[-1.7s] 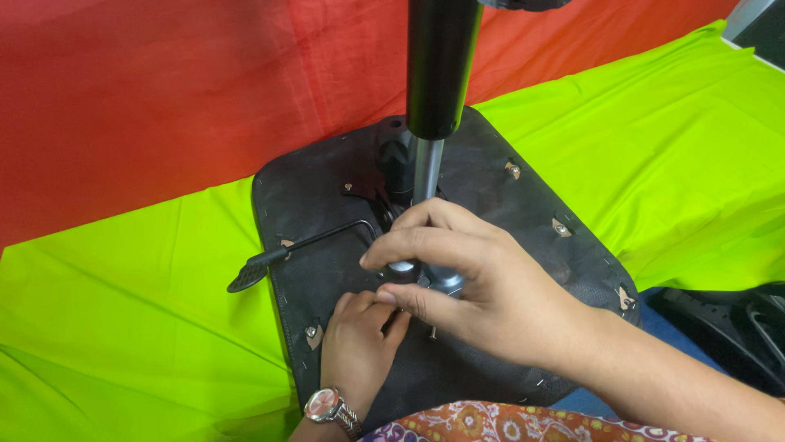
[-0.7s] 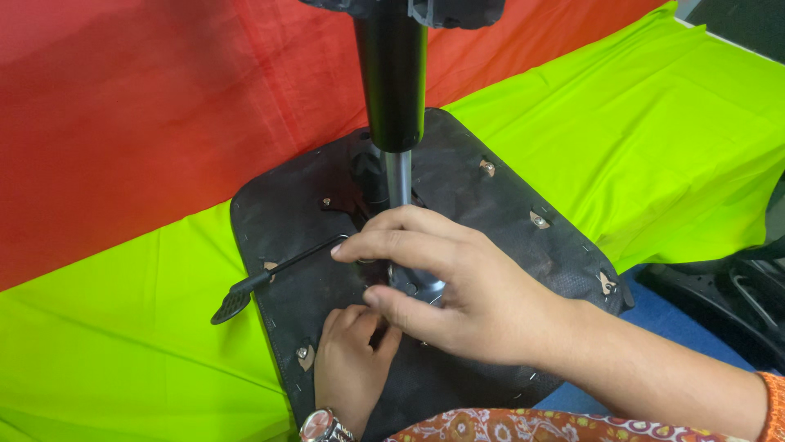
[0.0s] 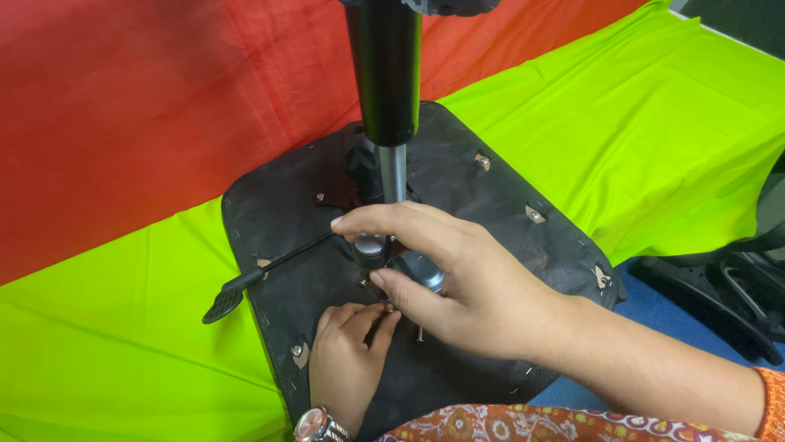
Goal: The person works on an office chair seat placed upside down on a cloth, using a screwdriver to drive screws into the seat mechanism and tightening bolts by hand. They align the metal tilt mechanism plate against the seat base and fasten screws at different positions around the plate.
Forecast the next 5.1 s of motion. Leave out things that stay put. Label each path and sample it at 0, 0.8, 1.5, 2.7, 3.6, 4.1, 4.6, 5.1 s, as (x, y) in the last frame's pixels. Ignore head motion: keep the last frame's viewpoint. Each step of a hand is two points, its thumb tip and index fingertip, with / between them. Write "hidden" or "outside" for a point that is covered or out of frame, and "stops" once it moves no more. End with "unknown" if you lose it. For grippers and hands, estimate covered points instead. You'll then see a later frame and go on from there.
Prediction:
red and black screwdriver: (374, 259) (379, 262) (371, 272) (379, 273) (528, 212) (566, 199) (580, 194) (576, 193)
silver screw: (389, 308) (391, 311) (384, 316) (376, 322) (412, 274) (427, 255) hidden hidden
left hand: (395, 316)/(383, 309) (396, 318)/(385, 309) (391, 319)/(381, 315) (394, 320)/(374, 312) (421, 305)/(411, 290) (442, 255)/(426, 247) (491, 249)/(479, 233) (486, 249)/(481, 244)
right hand: (387, 282)/(351, 231) (378, 287)/(345, 229) (373, 304)/(340, 242) (394, 280)/(355, 233) (563, 191)/(582, 161) (606, 182)/(629, 149) (603, 181)/(622, 145) (600, 182)/(616, 144)

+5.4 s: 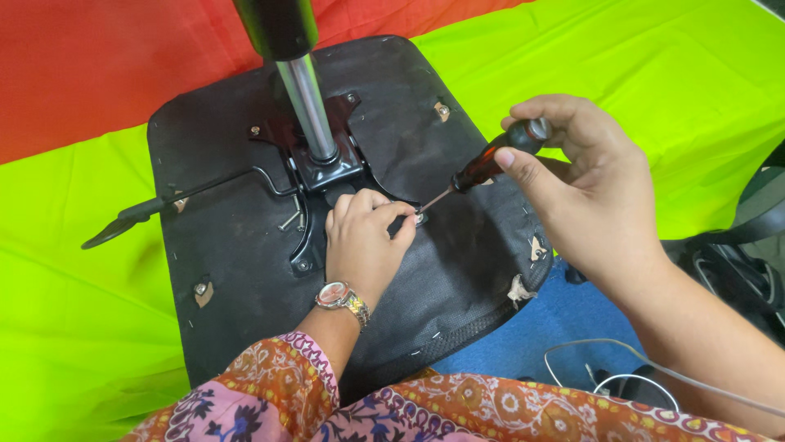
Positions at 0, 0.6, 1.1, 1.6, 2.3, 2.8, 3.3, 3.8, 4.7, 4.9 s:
red and black screwdriver: (483, 168) (425, 175) (407, 172) (411, 171) (393, 180) (386, 164) (375, 169) (398, 174) (401, 177) (371, 163)
silver screw: (418, 217) (413, 216) (398, 217) (394, 218) (391, 220) (385, 221) (382, 221) (389, 222) (391, 222) (381, 220)
left hand: (412, 221)/(410, 214) (414, 224)/(410, 214) (405, 224)/(403, 216) (401, 227)/(401, 214) (398, 230)/(397, 215) stops
right hand: (505, 160)/(517, 115) (424, 168)/(413, 135) (430, 166)/(414, 129) (420, 148)/(425, 121) (387, 176)/(401, 153) (409, 157)/(398, 115) (376, 151)/(385, 106) (410, 162)/(417, 134) (420, 168)/(433, 147) (394, 151)/(381, 112)

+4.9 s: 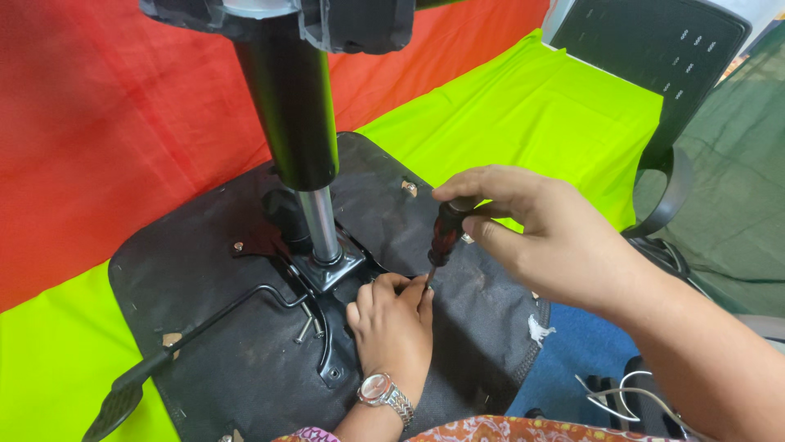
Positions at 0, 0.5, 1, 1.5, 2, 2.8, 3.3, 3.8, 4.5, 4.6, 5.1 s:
right hand: (465, 226)/(437, 196) (461, 243)/(445, 210) (471, 231)/(449, 195) (464, 227)/(435, 191) (451, 237)/(443, 188) (454, 237)/(437, 195) (460, 244)/(455, 220) (472, 231)/(450, 204) (469, 230)/(459, 215) (474, 230)/(446, 195) (476, 235)/(440, 197)

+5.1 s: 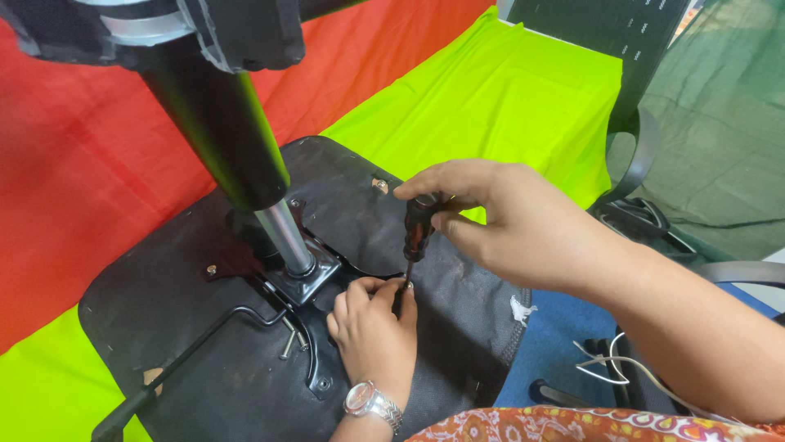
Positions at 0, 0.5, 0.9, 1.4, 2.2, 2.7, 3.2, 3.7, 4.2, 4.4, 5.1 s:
red and black screwdriver: (416, 237) (416, 237) (422, 231) (414, 236) (426, 234) (427, 222) (412, 232) (411, 240) (418, 235) (413, 234) (400, 240)
right hand: (441, 229)/(400, 195) (422, 233)/(396, 192) (441, 222)/(411, 182) (413, 237)/(394, 188) (443, 219)/(411, 176) (436, 204)/(427, 167) (424, 209)/(401, 173) (431, 222)/(401, 193) (421, 223)/(410, 189) (422, 217)/(397, 170) (408, 236)/(372, 200)

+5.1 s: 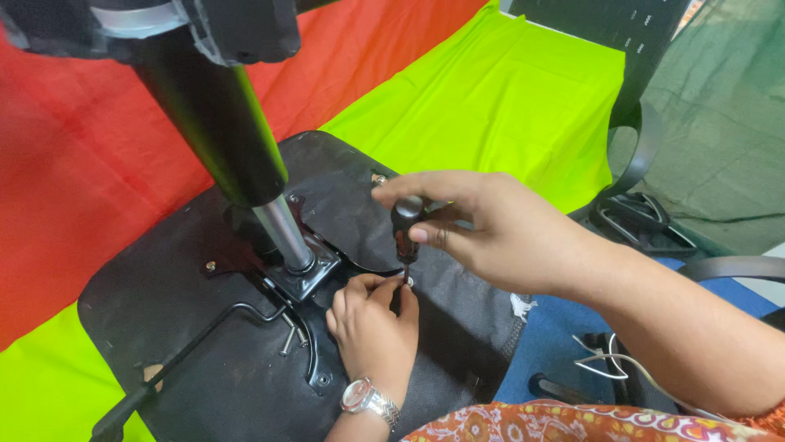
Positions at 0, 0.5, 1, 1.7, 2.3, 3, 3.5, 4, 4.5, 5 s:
red and black screwdriver: (406, 238) (419, 221) (417, 242) (435, 218) (430, 227) (445, 219) (450, 224) (449, 226) (450, 220) (455, 232)
silver screw: (407, 282) (411, 277) (418, 273) (422, 269) (421, 272) (434, 273) stops
left hand: (407, 290)/(400, 281) (410, 287)/(402, 275) (412, 287)/(399, 282) (410, 288)/(396, 278) (416, 289)/(401, 277) (426, 292)/(412, 283) (432, 297)/(417, 287) (433, 297)/(416, 286) (426, 292)/(415, 284) (425, 291)/(416, 283)
right hand: (415, 234)/(378, 198) (440, 222)/(391, 171) (423, 246)/(379, 229) (440, 242)/(406, 202) (430, 245)/(403, 227) (451, 219)/(418, 187) (450, 220)/(421, 197) (462, 223)/(423, 207) (464, 217)/(415, 181) (458, 255)/(437, 237)

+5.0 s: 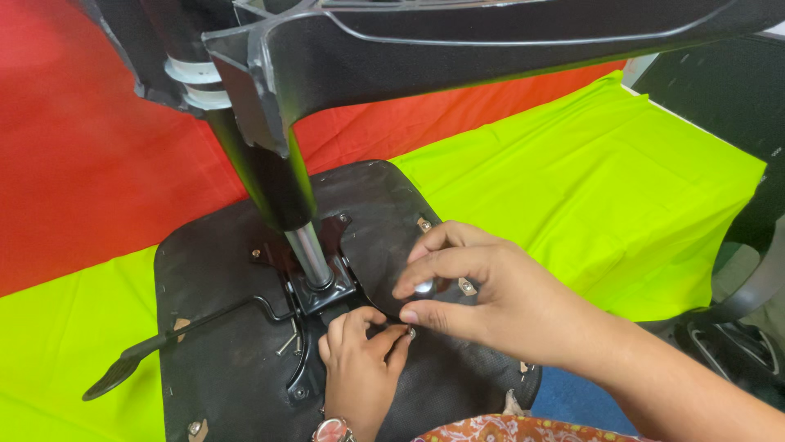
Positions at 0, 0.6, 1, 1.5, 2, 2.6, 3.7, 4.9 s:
red and black screwdriver: (420, 300) (423, 289) (421, 289) (417, 283) (419, 283) (417, 284) (407, 281) (413, 294)
right hand: (414, 321)/(400, 298) (415, 299)/(394, 275) (445, 291)/(413, 276) (433, 287)/(403, 250) (419, 286)/(403, 249) (414, 282)/(398, 259) (426, 287)/(389, 238) (409, 292)/(393, 266)

